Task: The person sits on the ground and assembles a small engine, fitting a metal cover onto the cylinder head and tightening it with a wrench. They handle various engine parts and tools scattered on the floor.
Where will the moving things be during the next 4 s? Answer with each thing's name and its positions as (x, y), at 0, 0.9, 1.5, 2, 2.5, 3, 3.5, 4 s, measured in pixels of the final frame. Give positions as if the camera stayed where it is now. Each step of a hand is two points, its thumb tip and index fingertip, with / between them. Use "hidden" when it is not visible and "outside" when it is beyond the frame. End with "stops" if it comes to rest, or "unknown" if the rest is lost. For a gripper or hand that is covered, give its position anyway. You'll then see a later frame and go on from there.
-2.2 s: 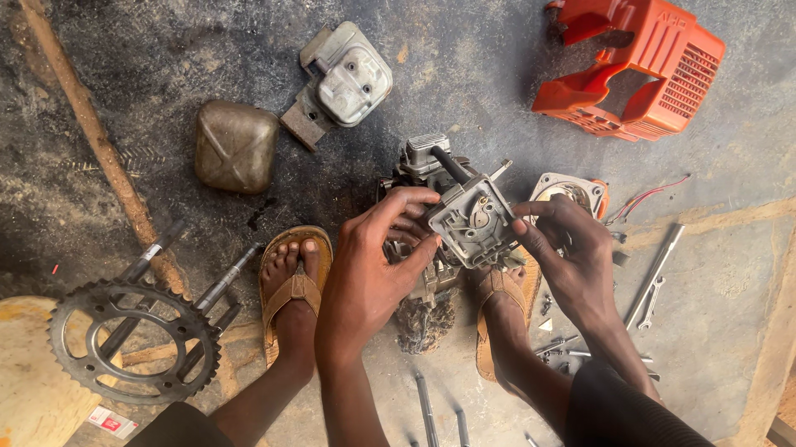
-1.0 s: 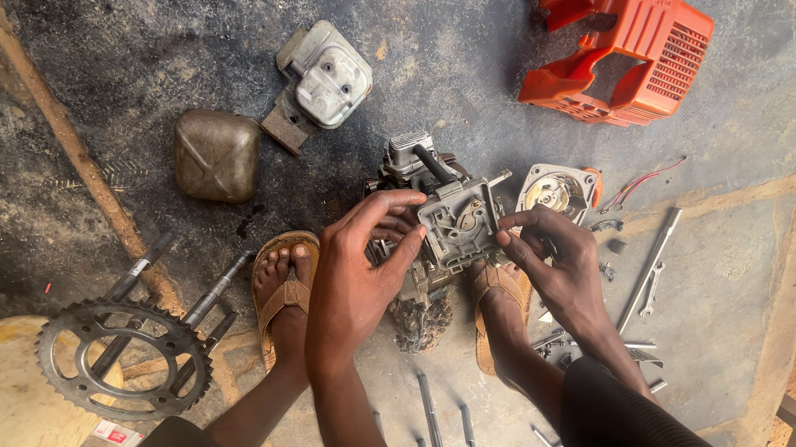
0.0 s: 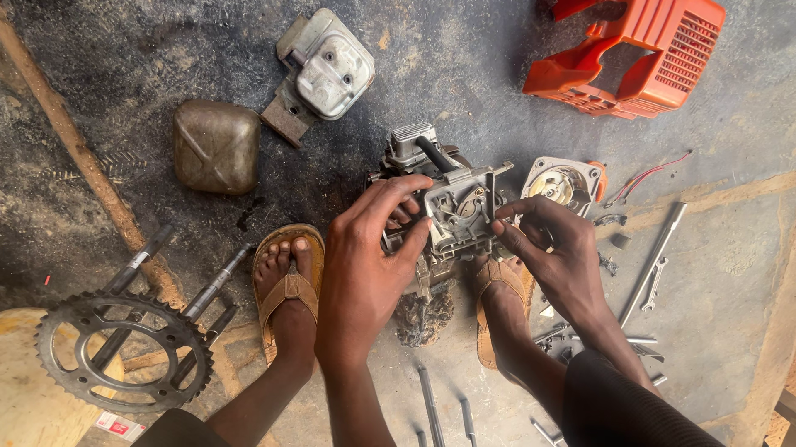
small U-shaped metal plate: hidden (513, 237) (501, 247) (478, 228) (471, 217) stops
left hand: (425, 225)/(427, 181) (510, 243)/(508, 224) (475, 262)/(490, 243) (454, 226)/(460, 201) (443, 216)/(443, 201) (446, 214)/(443, 203) (446, 211)/(442, 202) (450, 212)/(448, 191)
right hand: (495, 231)/(500, 217) (524, 259)/(528, 215) (519, 253)/(515, 216) (508, 230)/(504, 223) (496, 216)/(496, 208) stops

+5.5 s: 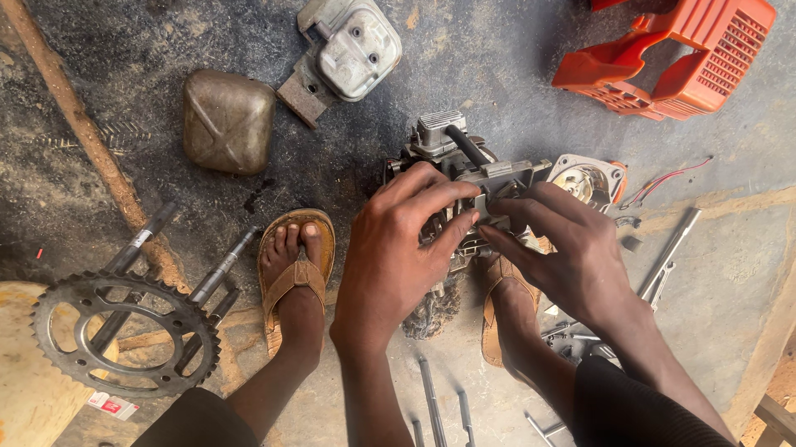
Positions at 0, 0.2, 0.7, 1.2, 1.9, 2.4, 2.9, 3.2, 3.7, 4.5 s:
small U-shaped metal plate: (489, 215) (488, 214) (488, 211) (488, 213) (490, 212) (482, 217) (473, 222) stops
long dark bolt: hidden hidden hidden (520, 194) (533, 194) (492, 203) (440, 214) (455, 210) (449, 209) (440, 209)
long dark bolt: hidden hidden hidden hidden hidden hidden (518, 242) (518, 204) stops
left hand: (472, 217)/(470, 191) (473, 215)/(472, 185) (473, 210)/(475, 181) (470, 203)/(468, 166) (466, 205)/(461, 168) (538, 249)/(547, 229) (434, 191)/(435, 167) (452, 199)/(449, 169) (450, 197)/(445, 170) (443, 193)/(439, 166)
right hand: (488, 235)/(500, 211) (488, 233)/(498, 207) (508, 233)/(518, 205) (526, 217)/(531, 199) (537, 210)/(543, 183) (553, 241)/(545, 203) (532, 246)/(525, 226) (536, 220)/(531, 198) (529, 227)/(528, 208) (532, 211)/(532, 196)

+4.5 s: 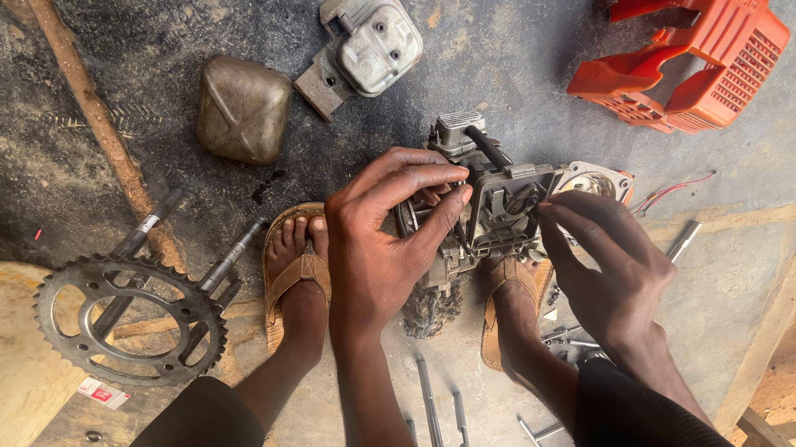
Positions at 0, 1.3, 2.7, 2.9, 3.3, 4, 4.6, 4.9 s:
long dark bolt: (460, 211) (460, 207) hidden hidden hidden (659, 412) hidden hidden
left hand: (464, 195)/(462, 168) (463, 193)/(463, 167) (552, 354)/(559, 318) (494, 225)/(484, 205) (547, 187)/(552, 166) (667, 446)/(700, 342) outside outside/(338, 441)
right hand: (544, 218)/(547, 203) (532, 214)/(539, 199) (504, 199)/(517, 175) (657, 209)/(677, 181) unknown

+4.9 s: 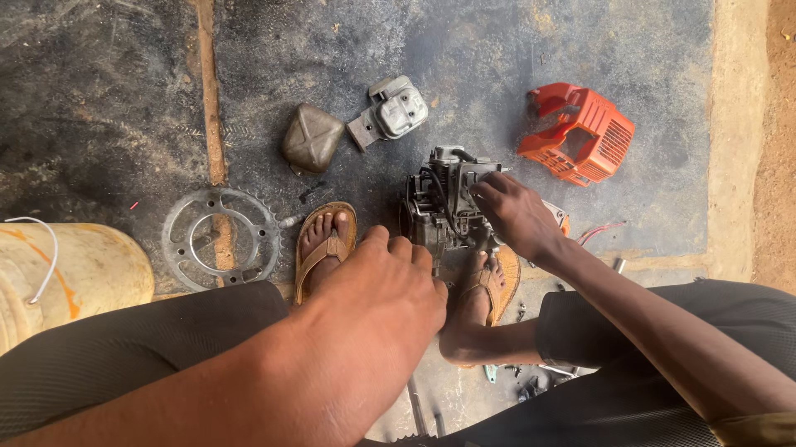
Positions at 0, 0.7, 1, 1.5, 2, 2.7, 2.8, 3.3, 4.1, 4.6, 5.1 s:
left hand: (392, 349)/(403, 301) (380, 325)/(395, 289) (369, 322)/(394, 285) (384, 307)/(399, 284) (378, 307)/(396, 278) (382, 296)/(394, 279) (378, 299)/(392, 279) (377, 301)/(388, 277) (375, 297)/(389, 276) (394, 301)/(392, 290) (390, 308)/(392, 292)
right hand: (476, 204)/(474, 191) (492, 203)/(482, 190) (483, 202)/(476, 184) (488, 205)/(477, 183) (485, 205)/(485, 196) (481, 202)/(473, 180) (484, 201)/(474, 181) (483, 201)/(467, 180) (476, 193)/(485, 194) (465, 279)/(456, 234) (440, 279)/(433, 237)

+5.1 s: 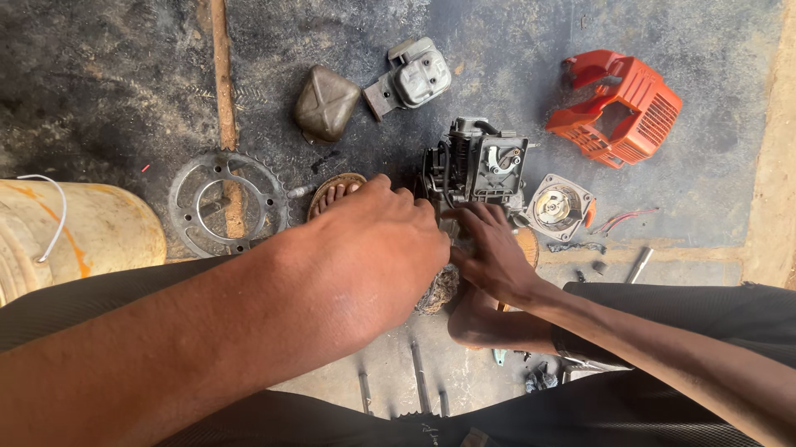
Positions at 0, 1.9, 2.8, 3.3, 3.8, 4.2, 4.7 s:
small engine block: (470, 178) (499, 185) (499, 185) (499, 185) (532, 222) (516, 195) (512, 197)
T-handle socket wrench: hidden (561, 432) outside (702, 214) (773, 254) (787, 237) (713, 208)
right hand: (450, 258)/(445, 215) (458, 220)/(468, 218) outside (711, 238)/(717, 231) (746, 289)/(792, 239) (757, 253)/(773, 217) (759, 248)/(773, 216)

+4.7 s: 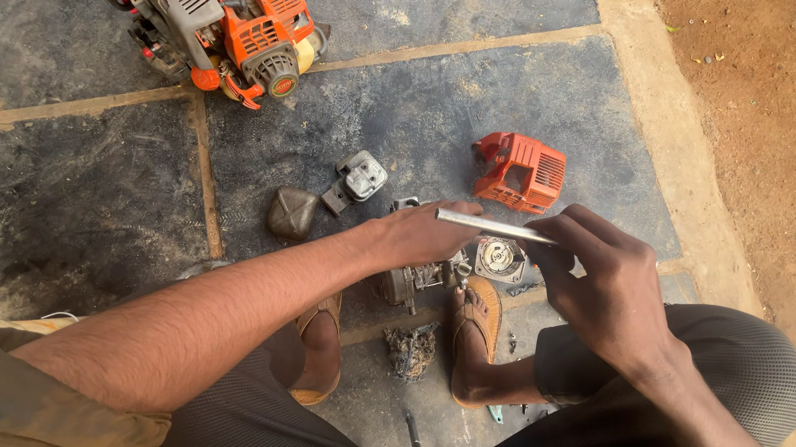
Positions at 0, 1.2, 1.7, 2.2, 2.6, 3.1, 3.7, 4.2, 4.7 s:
small engine block: (419, 263) (417, 262) (415, 263) (415, 264) (416, 262) (411, 268) (412, 265) (428, 229) (419, 224)
T-handle socket wrench: (535, 236) (523, 237) (529, 220) (541, 239) (538, 241) (537, 230) (533, 223) (507, 201) (537, 144)
left hand: (475, 240)/(469, 236) (463, 231)/(471, 230) (501, 247)/(498, 234) (494, 234)/(494, 233) (506, 246)/(505, 239) (504, 245)/(507, 237) (495, 233)/(493, 233) (471, 204)/(486, 206) (482, 172)/(482, 160)
right hand: (542, 253)/(532, 230) (526, 258)/(522, 229) (569, 263)/(515, 220) (541, 247)/(580, 270) (533, 254)/(570, 271) (573, 271)/(511, 230) (526, 233)/(538, 223) (530, 236)/(491, 189) (543, 154)/(535, 135)

